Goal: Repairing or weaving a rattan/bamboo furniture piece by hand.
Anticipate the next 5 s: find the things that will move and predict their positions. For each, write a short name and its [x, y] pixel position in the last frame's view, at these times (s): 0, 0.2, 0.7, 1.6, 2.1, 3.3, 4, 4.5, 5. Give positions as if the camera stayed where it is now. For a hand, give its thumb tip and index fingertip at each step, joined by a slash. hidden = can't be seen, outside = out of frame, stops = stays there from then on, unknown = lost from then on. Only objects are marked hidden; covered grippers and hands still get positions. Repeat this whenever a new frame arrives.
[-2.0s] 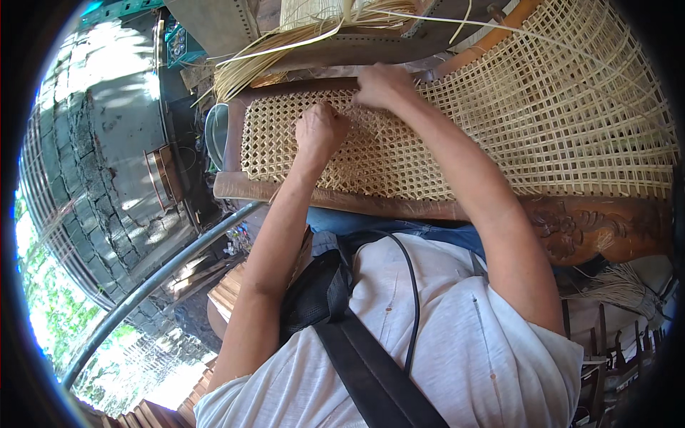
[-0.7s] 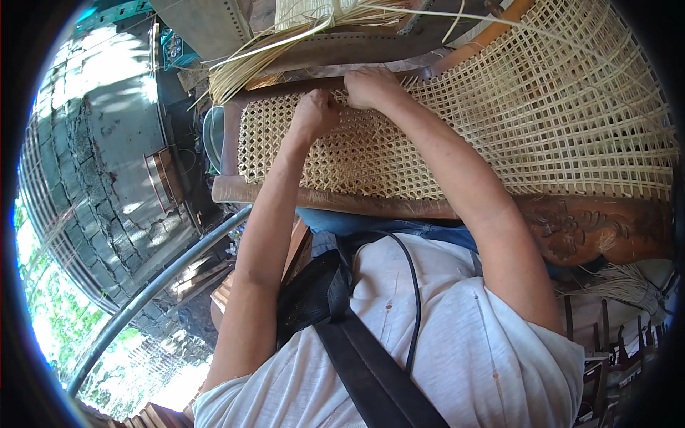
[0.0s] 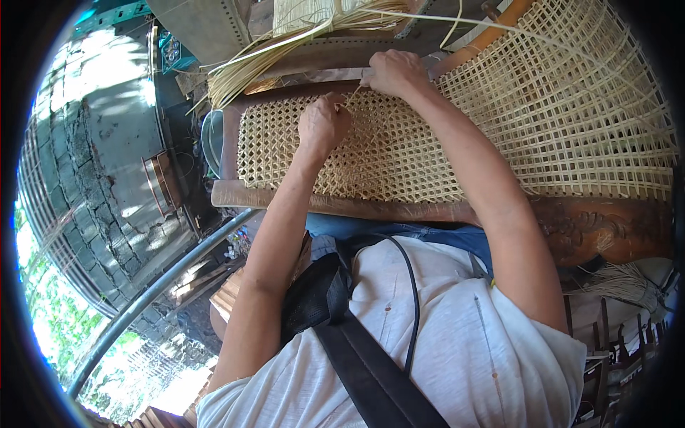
small metal blade tool: hidden hidden hidden [427, 75] [358, 97] hidden [430, 107] [444, 154] [446, 148]
thin rattan strand: [354, 93] [352, 87] [345, 105] [357, 87] [353, 99] [356, 91] hidden hidden hidden
left hand: [342, 106]/[338, 103] [346, 87]/[350, 102] [337, 103]/[338, 116] [353, 89]/[355, 96] [344, 94]/[347, 101] [354, 98]/[351, 96] [366, 84]/[360, 90] [357, 84]/[355, 89] [357, 85]/[355, 90]
right hand: [369, 81]/[382, 71] [361, 84]/[376, 79] [360, 93]/[355, 87] [364, 84]/[376, 81] [367, 87]/[363, 82] [363, 85]/[363, 77] [419, 81]/[416, 103] [431, 118]/[424, 140] [433, 111]/[424, 133]

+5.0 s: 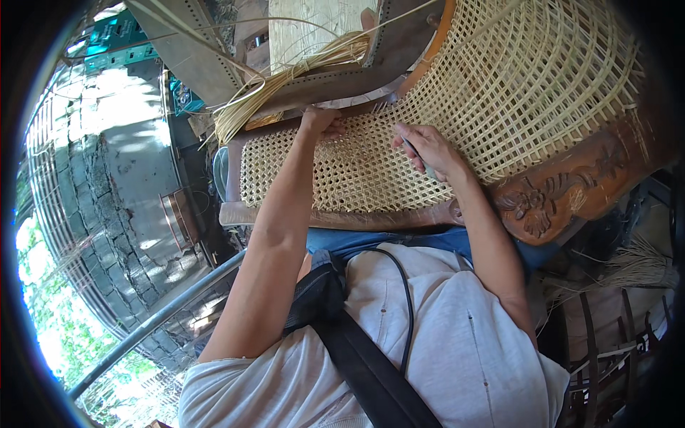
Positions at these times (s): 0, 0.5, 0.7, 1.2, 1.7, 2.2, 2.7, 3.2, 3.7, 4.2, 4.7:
small metal blade tool: [416, 156] [417, 155] [415, 155] [426, 177] [251, 202] [276, 196] [271, 197] [263, 200] stops
yellow-handled pliers: hidden hidden hidden [462, 295] [468, 286] [319, 246] [300, 236] hidden hidden hidden hidden
left hand: [342, 115]/[340, 120] [340, 115]/[338, 120] [340, 115]/[339, 121] [417, 164]/[437, 152] [257, 209]/[258, 203] [280, 208]/[278, 207] [277, 208]/[277, 205] [271, 207]/[274, 206] stops
right hand: [398, 124]/[396, 146] [396, 124]/[396, 145] [397, 125]/[395, 146] [421, 145]/[418, 139] [477, 285]/[482, 259] [316, 220]/[323, 223] [294, 218]/[302, 220] [473, 281]/[478, 252] [298, 197]/[291, 191] [292, 192]/[289, 191] [299, 200]/[287, 197]

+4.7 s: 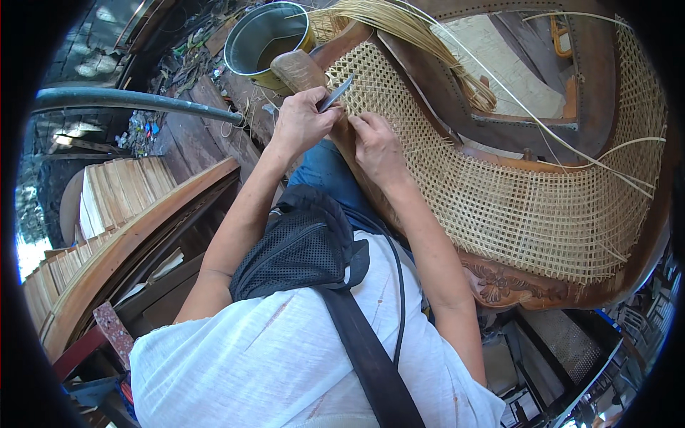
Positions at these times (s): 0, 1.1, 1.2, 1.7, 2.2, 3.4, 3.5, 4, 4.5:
small metal blade tool: [332, 96] [441, 205] [479, 203] [511, 203] [523, 202] [443, 177] [424, 177] [407, 191] [362, 119]
thin rattan strand: [347, 113] [418, 178] [422, 173] [404, 163] [368, 148] [423, 155] [401, 154] [369, 115] [349, 109]
left hand: [336, 109]/[327, 110] [401, 177]/[402, 172] [380, 175]/[378, 177] [328, 160]/[319, 162] [267, 143]/[262, 147] [416, 150]/[412, 147] [398, 159]/[394, 156] [332, 78]/[327, 75] [342, 104]/[333, 100]
right hand: [359, 132]/[352, 118] [436, 181]/[431, 184] [477, 175]/[473, 180] [514, 177]/[511, 179] [526, 180]/[521, 181] [433, 147]/[427, 153] [413, 151]/[407, 157] [404, 174]/[392, 174] [370, 119]/[370, 118]

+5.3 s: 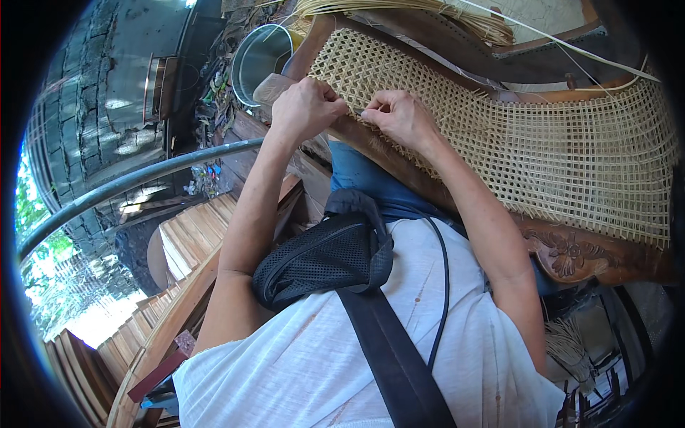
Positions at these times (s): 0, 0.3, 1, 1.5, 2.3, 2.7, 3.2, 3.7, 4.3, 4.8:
small metal blade tool: [366, 119] hidden hidden hidden [369, 106] [367, 105] hidden hidden hidden hidden
thin rattan strand: [354, 113] [351, 110] [351, 109] [388, 72] [361, 102] [357, 103] [363, 107] [379, 105] [380, 87] [366, 95]
left hand: [340, 106]/[332, 106] [340, 104]/[332, 103] [341, 106]/[334, 105] [375, 75]/[373, 83] [355, 94]/[340, 95] [350, 99]/[345, 102] [355, 102]/[347, 100] [353, 106]/[349, 102] [372, 84]/[361, 86] [355, 91]/[346, 94]
right hand: [367, 115]/[373, 113] [375, 109]/[373, 108] [360, 105]/[380, 102] [406, 77]/[426, 84] [375, 105]/[381, 109] [380, 100]/[380, 101] [367, 107]/[379, 104] [399, 98]/[415, 108] [389, 96]/[396, 95] [386, 96]/[382, 89]

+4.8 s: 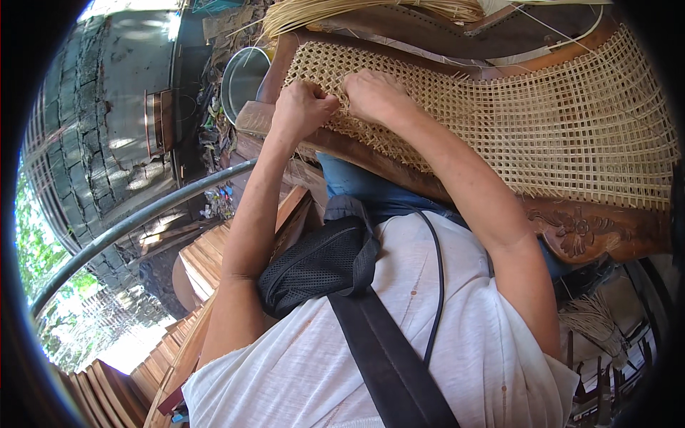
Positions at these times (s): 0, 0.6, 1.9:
thin rattan strand: [342, 102] [366, 102] [360, 97]
left hand: [330, 101]/[323, 104] [337, 109]/[333, 108] [355, 99]/[348, 98]
right hand: [361, 99]/[358, 92] [391, 95]/[402, 97] [377, 96]/[373, 98]

